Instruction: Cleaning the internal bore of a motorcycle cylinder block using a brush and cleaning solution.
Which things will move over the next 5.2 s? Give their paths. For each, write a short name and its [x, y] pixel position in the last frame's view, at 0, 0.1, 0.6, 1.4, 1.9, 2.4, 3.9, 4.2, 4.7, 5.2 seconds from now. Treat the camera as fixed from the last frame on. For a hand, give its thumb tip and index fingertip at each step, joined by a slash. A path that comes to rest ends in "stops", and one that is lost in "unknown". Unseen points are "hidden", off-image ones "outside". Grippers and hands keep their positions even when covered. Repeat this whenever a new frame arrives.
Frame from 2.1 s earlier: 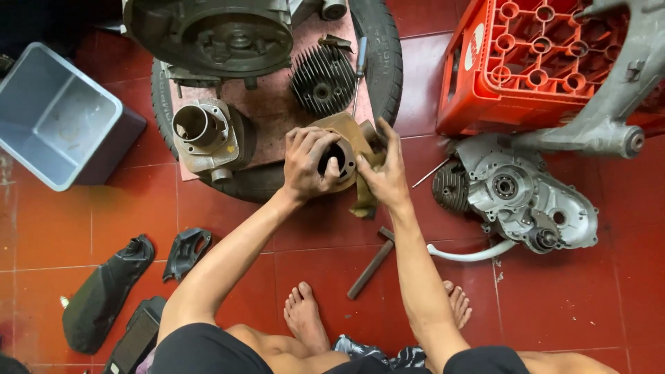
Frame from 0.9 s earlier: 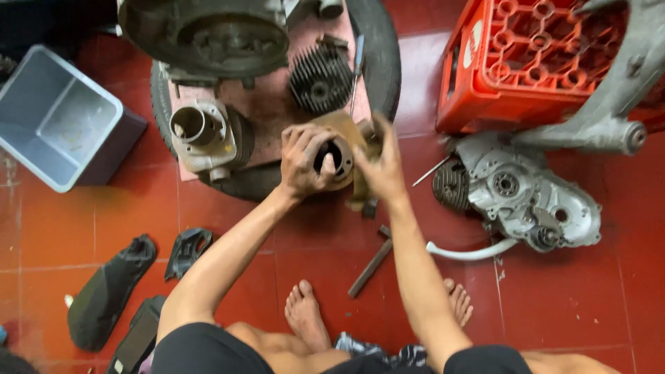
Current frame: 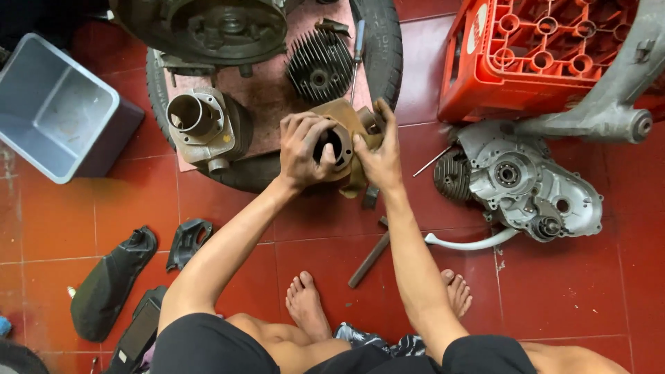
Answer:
olive-brown sandpaper sheet: [359, 169] [354, 179] [362, 173] [366, 172] [365, 164] [372, 168] [367, 154] stops
right hand: [353, 138]/[381, 102] [352, 151]/[377, 117] [350, 145]/[380, 107] [357, 137]/[387, 104] [358, 130]/[390, 94] [363, 142]/[391, 102] [351, 118]/[375, 78] [353, 127]/[377, 84] [348, 108]/[368, 67] [354, 118]/[370, 81]

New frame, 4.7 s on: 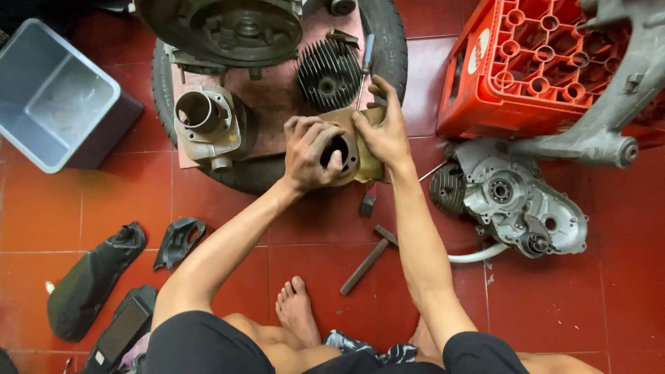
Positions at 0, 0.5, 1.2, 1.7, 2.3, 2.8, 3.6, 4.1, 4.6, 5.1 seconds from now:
olive-brown sandpaper sheet: [369, 156] [371, 160] [370, 153] [373, 151] [378, 161] [385, 171] [380, 171] [375, 189] [375, 184] [366, 193]
right hand: [353, 116]/[375, 78] [359, 126]/[376, 91] [351, 115]/[367, 79] [348, 110]/[365, 78] [358, 133]/[374, 101] [369, 155]/[384, 125] [365, 142]/[381, 112] [362, 158]/[380, 128] [365, 156]/[403, 118] [357, 165]/[392, 123]

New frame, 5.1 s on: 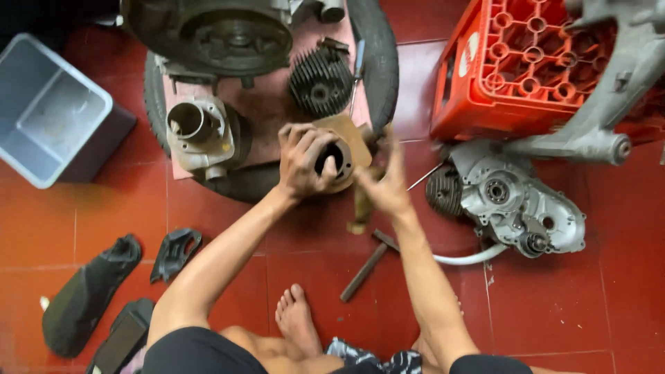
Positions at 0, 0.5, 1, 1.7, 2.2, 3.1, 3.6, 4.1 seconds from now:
olive-brown sandpaper sheet: [363, 201] [362, 200] [371, 188] [365, 193] [370, 187] [363, 192] [357, 200] [358, 196]
right hand: [353, 172]/[387, 131] [353, 172]/[382, 130] [365, 159]/[405, 113] [364, 161]/[394, 123] [366, 161]/[402, 116] [366, 163]/[397, 121] [355, 171]/[381, 126] [357, 167]/[386, 125]

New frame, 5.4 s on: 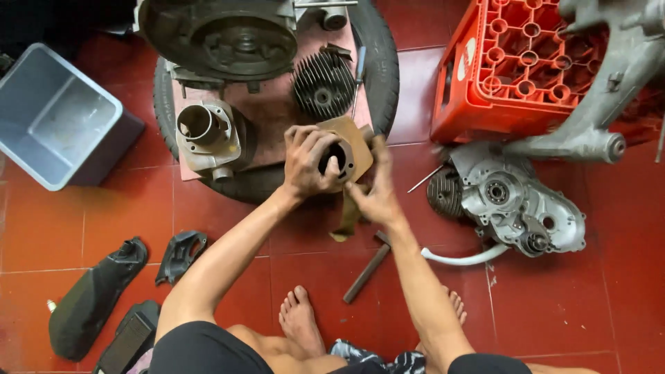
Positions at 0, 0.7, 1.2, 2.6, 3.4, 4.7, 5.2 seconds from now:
olive-brown sandpaper sheet: [350, 212] [357, 200] [350, 211] [360, 194] [345, 209] [355, 192] [357, 187]
right hand: [346, 186]/[376, 139] [361, 171]/[401, 131] [347, 184]/[373, 140] [363, 167]/[406, 127] [355, 177]/[380, 143] [361, 162]/[389, 126] [362, 154]/[386, 117]

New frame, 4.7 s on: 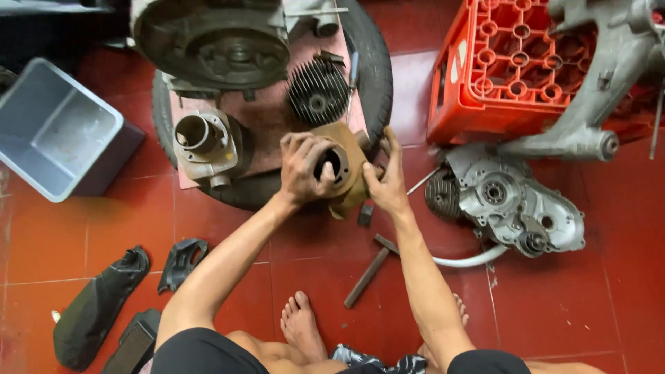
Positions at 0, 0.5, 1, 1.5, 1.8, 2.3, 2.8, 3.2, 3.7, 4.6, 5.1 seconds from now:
olive-brown sandpaper sheet: [354, 195] [357, 190] [360, 194] [360, 193] [366, 196] [355, 184] [359, 189] [359, 185] [366, 186] stops
right hand: [360, 166]/[387, 129] [361, 157]/[384, 120] [363, 163]/[385, 125] [359, 160]/[381, 124] [362, 167]/[383, 129] [353, 154]/[375, 117] [356, 158]/[378, 120] [355, 154]/[374, 115] [358, 156]/[374, 116] [354, 151]/[368, 110] [350, 154]/[364, 112]

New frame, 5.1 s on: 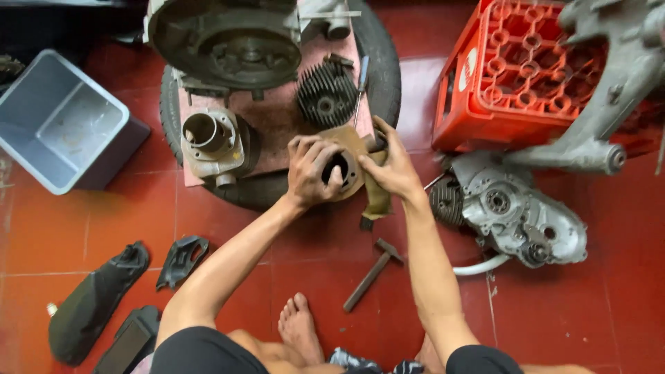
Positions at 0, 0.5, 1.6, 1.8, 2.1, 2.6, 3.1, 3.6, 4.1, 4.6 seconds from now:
olive-brown sandpaper sheet: [376, 188] [370, 188] [369, 199] [369, 187] [367, 186] [369, 199] [367, 191] [365, 193] [371, 204] [440, 230]
right hand: [358, 157]/[374, 115] [357, 159]/[381, 120] [357, 167]/[385, 128] [357, 157]/[385, 119] [355, 157]/[385, 117] [358, 168]/[384, 131] [355, 158]/[385, 119] [355, 161]/[384, 120] [358, 172]/[383, 136] [399, 191]/[406, 189]

